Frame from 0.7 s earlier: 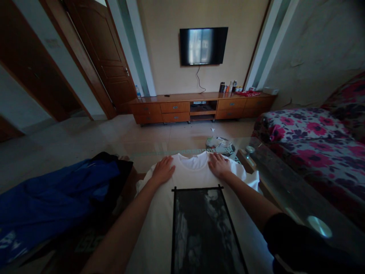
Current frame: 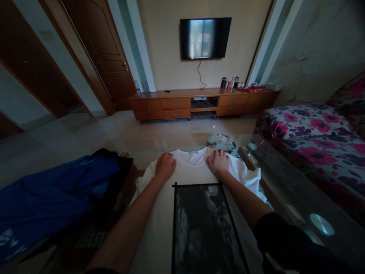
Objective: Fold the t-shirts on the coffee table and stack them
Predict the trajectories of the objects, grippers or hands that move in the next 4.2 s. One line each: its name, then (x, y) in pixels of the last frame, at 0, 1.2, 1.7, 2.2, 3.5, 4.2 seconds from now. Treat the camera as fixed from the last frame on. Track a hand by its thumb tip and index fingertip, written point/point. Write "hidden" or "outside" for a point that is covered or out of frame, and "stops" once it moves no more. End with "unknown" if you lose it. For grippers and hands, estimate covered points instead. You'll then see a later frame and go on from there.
white t-shirt with black graphic print: (200, 213) (202, 231) (202, 227) hidden (202, 230) (205, 235)
left hand: (175, 161)/(174, 157) (131, 208)/(123, 208) (127, 206)/(127, 203) unknown
right hand: (209, 157)/(214, 153) (229, 210)/(234, 194) stops

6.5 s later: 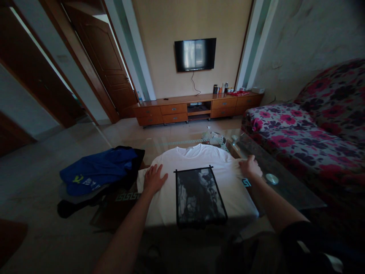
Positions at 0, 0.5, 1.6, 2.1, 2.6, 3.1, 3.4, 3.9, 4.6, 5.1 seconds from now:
left hand: (166, 174)/(161, 166) (166, 174)/(161, 166) (147, 180)/(135, 182) (147, 173)/(146, 169) (162, 181)/(163, 175) (158, 184)/(157, 175) (149, 192)/(150, 188) (147, 202)/(150, 198) (169, 186)/(170, 178) (173, 182)/(170, 171)
right hand: (241, 161)/(249, 159) (240, 162)/(244, 160) (214, 173)/(220, 167) (214, 174)/(220, 166) (214, 174)/(220, 166) (214, 174)/(220, 166) (214, 174)/(220, 166) (214, 174)/(220, 166) (214, 175)/(220, 166) (211, 170)/(214, 162)

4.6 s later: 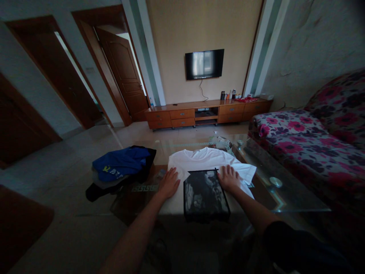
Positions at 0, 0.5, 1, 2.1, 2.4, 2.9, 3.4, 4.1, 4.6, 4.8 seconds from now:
left hand: (178, 180)/(178, 174) (181, 178)/(178, 169) stops
right hand: (218, 174)/(224, 167) (216, 170)/(219, 162) (223, 161)/(226, 156) unknown

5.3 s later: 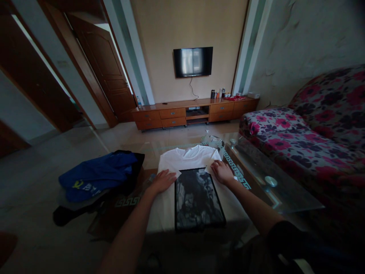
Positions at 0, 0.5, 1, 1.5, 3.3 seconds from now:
white t-shirt with black graphic print: (196, 191) (195, 190) (195, 190) (195, 190) (197, 211)
left hand: (175, 179)/(175, 174) (171, 165)/(167, 161) (169, 160)/(164, 154) (164, 163)/(162, 160) (141, 264)/(147, 258)
right hand: (212, 167)/(212, 166) (209, 157)/(214, 151) (207, 154)/(213, 148) (214, 151)/(214, 149) (271, 241)/(262, 240)

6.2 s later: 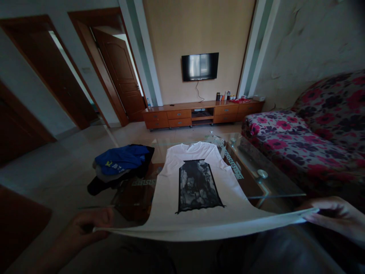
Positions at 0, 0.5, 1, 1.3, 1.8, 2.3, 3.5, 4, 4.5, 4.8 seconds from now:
white t-shirt with black graphic print: (197, 189) (197, 187) (197, 179) (197, 177) (197, 175) (197, 174) (196, 172) stops
left hand: (109, 232)/(101, 239) (113, 219)/(110, 224) (150, 172)/(150, 174) (157, 165)/(157, 167) (161, 167)/(158, 163) (159, 173)/(163, 169) (161, 173)/(163, 161) (163, 171)/(164, 166) (162, 169)/(163, 164) (162, 167)/(162, 159)

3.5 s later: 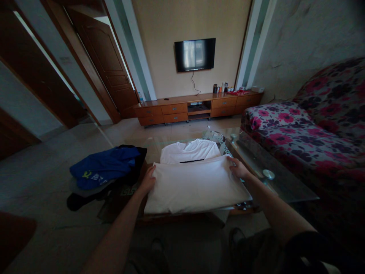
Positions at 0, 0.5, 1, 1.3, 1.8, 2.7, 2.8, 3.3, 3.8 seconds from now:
left hand: (154, 179)/(157, 165) (157, 177)/(158, 170) (156, 175)/(157, 169) (155, 174)/(154, 164) (160, 176)/(159, 169) (181, 199)/(179, 180) (181, 205)/(181, 183) (189, 211)/(193, 192) (193, 219)/(197, 197)

